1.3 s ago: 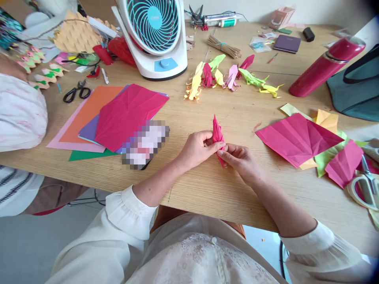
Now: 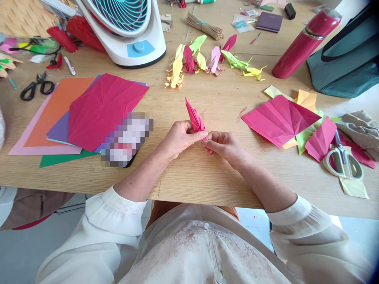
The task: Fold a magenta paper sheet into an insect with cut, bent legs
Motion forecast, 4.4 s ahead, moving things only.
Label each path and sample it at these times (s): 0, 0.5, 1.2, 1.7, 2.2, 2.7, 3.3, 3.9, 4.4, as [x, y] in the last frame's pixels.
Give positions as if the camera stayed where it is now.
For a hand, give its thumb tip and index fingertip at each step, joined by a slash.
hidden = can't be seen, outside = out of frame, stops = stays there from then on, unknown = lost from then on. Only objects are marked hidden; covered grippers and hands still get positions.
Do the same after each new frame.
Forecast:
folded magenta paper insect: [197, 124] [190, 117] [192, 117] [193, 118] [188, 114] [194, 120] [198, 127] [198, 126] [202, 132]
left hand: [210, 134]/[203, 137] [205, 128]/[198, 130] [206, 129]/[200, 132] [205, 129]/[199, 131] [201, 125]/[195, 125] [207, 131]/[200, 133] [211, 137]/[206, 137] [208, 125]/[202, 132] [214, 136]/[204, 138]
right hand: [199, 141]/[207, 148] [201, 142]/[206, 147] [201, 141]/[208, 147] [201, 144]/[207, 148] [204, 142]/[207, 147] [200, 145]/[208, 151] [199, 143]/[210, 151] [199, 142]/[210, 151] [205, 134]/[211, 140]

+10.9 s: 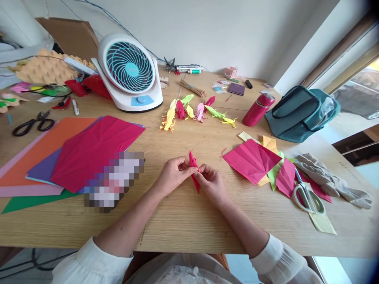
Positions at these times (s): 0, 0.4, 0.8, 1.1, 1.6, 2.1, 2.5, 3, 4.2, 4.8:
folded magenta paper insect: [194, 169] [192, 173] [193, 172] [194, 169] [193, 169] [189, 165] [189, 165] [194, 165] [186, 161] [183, 159]
left hand: [200, 168]/[195, 170] [196, 162]/[190, 169] [193, 156]/[191, 163] [200, 169]/[195, 170] [201, 172]/[194, 172] [195, 166]/[190, 167] [195, 166]/[190, 167] [201, 173]/[196, 172] [196, 168]/[191, 169] [196, 166]/[189, 167]
right hand: [194, 170]/[197, 177] [191, 173]/[197, 180] [192, 173]/[197, 180] [193, 172]/[196, 178] [197, 169]/[199, 177] [193, 176]/[197, 182] [188, 182]/[195, 182] [189, 182]/[198, 184] [190, 179]/[194, 187] [191, 179]/[196, 184]

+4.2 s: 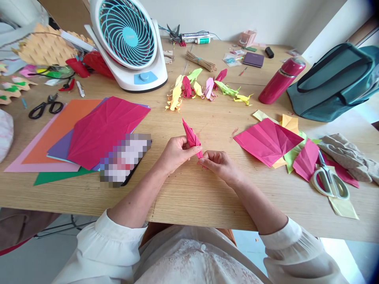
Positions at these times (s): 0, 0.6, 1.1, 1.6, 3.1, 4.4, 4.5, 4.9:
folded magenta paper insect: [192, 140] [190, 138] [190, 138] [200, 148] [198, 143] [205, 152] stops
left hand: [204, 148]/[199, 149] [204, 145]/[196, 146] [203, 143]/[195, 145] [211, 157]/[203, 159] [208, 151]/[202, 152] [212, 156]/[205, 160] [212, 156]/[206, 160] [212, 158]/[208, 159]
right hand: [197, 159]/[202, 167] [198, 158]/[204, 164] [197, 161]/[207, 167] [204, 151]/[207, 154] [199, 153]/[204, 159] [209, 148]/[213, 145] [209, 148]/[213, 145] [209, 148]/[213, 148]

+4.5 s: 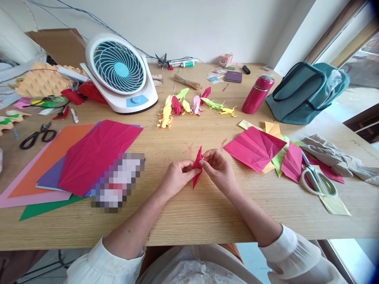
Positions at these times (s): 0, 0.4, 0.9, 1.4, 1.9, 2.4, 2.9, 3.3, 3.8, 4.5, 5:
folded magenta paper insect: [198, 166] [198, 167] [198, 166] [203, 168] [208, 185] stops
left hand: [204, 169]/[199, 173] [204, 171]/[201, 172] [200, 170]/[192, 168] [201, 174]/[201, 172] [204, 188]/[208, 189] [203, 187]/[204, 190] [202, 187]/[204, 190] [202, 187]/[204, 190] [202, 187]/[202, 190] [201, 188]/[204, 193] [204, 190]/[206, 193]
right hand: [200, 161]/[204, 158] [199, 162]/[204, 161] [201, 162]/[204, 163] [206, 169]/[206, 170] [217, 187]/[214, 187] [213, 187]/[212, 189] [215, 185]/[213, 188] [214, 186]/[212, 189] [210, 185]/[211, 189] [215, 190]/[213, 193] [217, 190]/[213, 192]

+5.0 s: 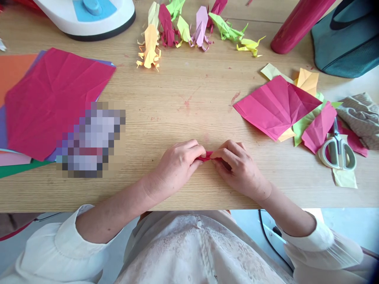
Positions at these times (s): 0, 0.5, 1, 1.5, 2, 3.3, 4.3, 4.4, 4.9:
left hand: [201, 159]/[203, 162] [200, 159]/[206, 162] [199, 160]/[203, 164] [200, 162]/[204, 163] [198, 167]/[209, 161] [198, 173]/[221, 166] [199, 173]/[211, 162] [200, 172]/[211, 162] [196, 172]/[213, 162]
right hand: [218, 159]/[211, 161] [218, 164]/[211, 166] [220, 169]/[208, 168] [221, 177]/[212, 172] [226, 185]/[214, 177] [236, 183]/[227, 169] [222, 189]/[218, 173] [217, 188]/[215, 168] [214, 191]/[216, 165]

